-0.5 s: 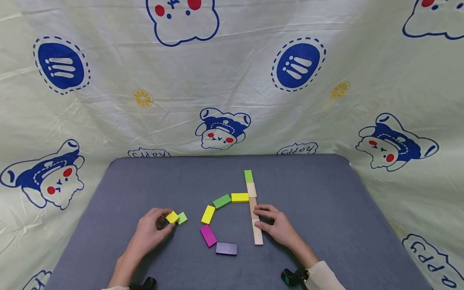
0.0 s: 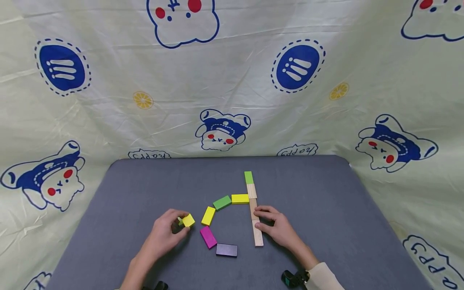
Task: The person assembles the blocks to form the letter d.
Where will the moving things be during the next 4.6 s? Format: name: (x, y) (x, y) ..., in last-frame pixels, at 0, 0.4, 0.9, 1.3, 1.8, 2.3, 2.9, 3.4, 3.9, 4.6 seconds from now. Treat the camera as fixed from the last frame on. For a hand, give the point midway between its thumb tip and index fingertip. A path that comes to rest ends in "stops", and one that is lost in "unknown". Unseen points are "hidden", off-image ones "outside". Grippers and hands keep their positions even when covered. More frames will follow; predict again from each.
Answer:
small yellow square block: (188, 221) (205, 229) (224, 236) (234, 243) (241, 248) (244, 250) stops
left hand: (198, 221) (215, 229) (232, 236) (242, 242) (249, 247) (252, 249) (254, 251) (253, 252) (254, 252) (241, 230)

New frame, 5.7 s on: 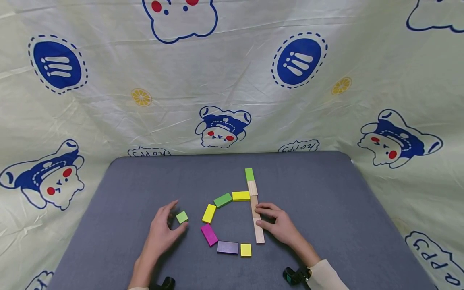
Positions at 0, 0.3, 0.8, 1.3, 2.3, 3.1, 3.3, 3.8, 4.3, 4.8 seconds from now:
small light green square block: (182, 217) (182, 217) (182, 217) (183, 218) (193, 215) (221, 220) (229, 225) (243, 237) (254, 248) (258, 251)
left hand: (192, 210) (192, 211) (192, 214) (193, 216) (203, 215) (229, 220) (238, 225) (252, 237) (263, 247) (267, 249)

